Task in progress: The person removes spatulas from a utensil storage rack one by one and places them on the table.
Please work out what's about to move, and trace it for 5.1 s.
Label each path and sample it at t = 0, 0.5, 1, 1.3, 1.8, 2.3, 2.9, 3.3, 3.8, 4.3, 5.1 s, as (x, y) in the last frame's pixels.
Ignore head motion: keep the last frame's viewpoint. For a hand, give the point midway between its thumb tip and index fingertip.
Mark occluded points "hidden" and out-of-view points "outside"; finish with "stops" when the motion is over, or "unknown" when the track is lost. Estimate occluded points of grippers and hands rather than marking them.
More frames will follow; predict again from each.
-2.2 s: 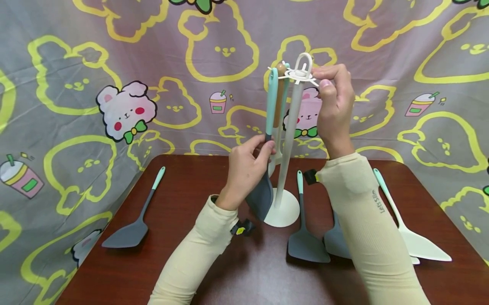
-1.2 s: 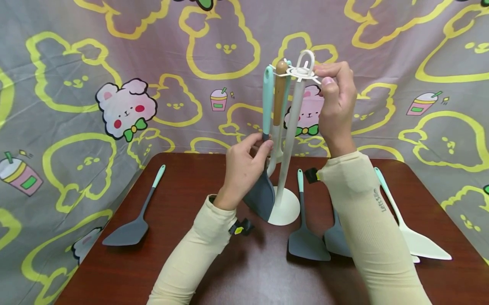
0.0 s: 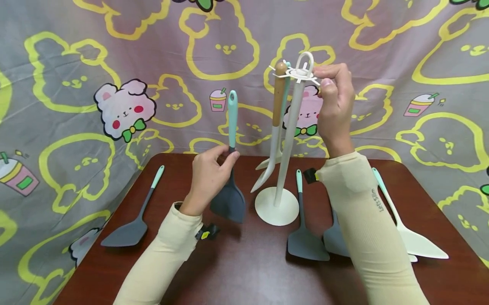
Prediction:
gray spatula with mint handle: (231, 158) (210, 160) (189, 157) (179, 159) (178, 176) (177, 193) (176, 196) (176, 198) (177, 201) stops
left hand: (237, 154) (214, 153) (190, 150) (179, 154) (179, 169) (179, 183) (178, 187) (178, 189) (179, 194) (176, 195) (176, 198)

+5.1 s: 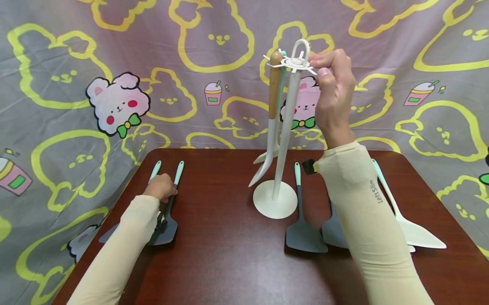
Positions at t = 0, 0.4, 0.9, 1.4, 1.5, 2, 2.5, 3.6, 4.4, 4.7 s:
left hand: (173, 194) (173, 195) (173, 190) (183, 165) (187, 162) (200, 150) (211, 146) (242, 146) (253, 148) (254, 148)

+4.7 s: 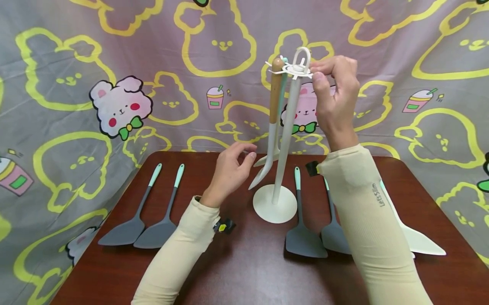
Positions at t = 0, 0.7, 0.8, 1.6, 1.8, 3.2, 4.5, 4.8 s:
left hand: (255, 151) (262, 142) (263, 141) (273, 128) (275, 125) (273, 130) stops

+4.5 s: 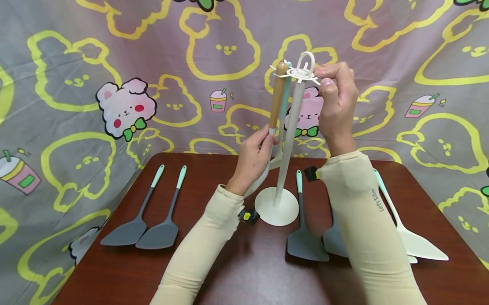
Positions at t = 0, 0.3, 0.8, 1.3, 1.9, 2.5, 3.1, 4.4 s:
white spatula with wooden handle: (272, 130) (271, 130) (270, 129) (268, 129) (265, 127) stops
left hand: (275, 133) (274, 132) (273, 132) (271, 132) (269, 129) stops

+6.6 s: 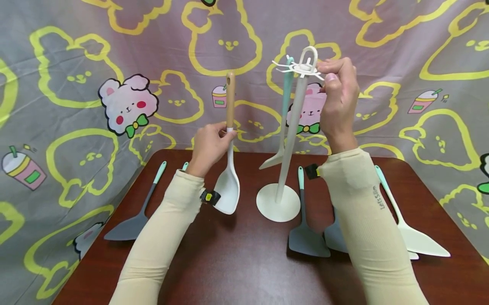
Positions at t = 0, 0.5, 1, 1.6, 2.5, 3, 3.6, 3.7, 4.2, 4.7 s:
white spatula with wooden handle: (230, 142) (227, 163) (216, 181) (211, 193) (212, 195) (212, 196) (213, 195) (214, 217) stops
left hand: (234, 131) (226, 152) (215, 170) (209, 183) (211, 186) (211, 187) (210, 185) (210, 180) (227, 144) (235, 143)

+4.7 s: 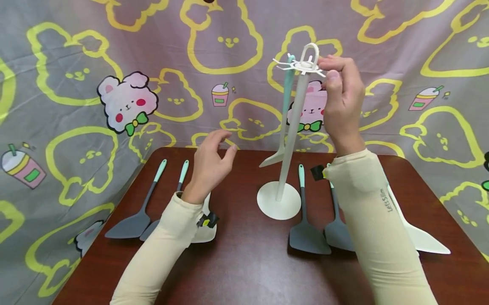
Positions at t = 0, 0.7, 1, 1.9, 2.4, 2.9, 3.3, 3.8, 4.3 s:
cream spatula with mint handle: (285, 117) (286, 118) (284, 118) (279, 126) (278, 129) (283, 133) (276, 129) stops
left hand: (234, 141) (233, 146) (232, 146) (239, 149) (241, 152) (241, 155) (241, 156) (243, 159) (244, 159)
right hand: (328, 69) (325, 68) (334, 66) (333, 58) (329, 64) (327, 64) (327, 65) (327, 66) (326, 69)

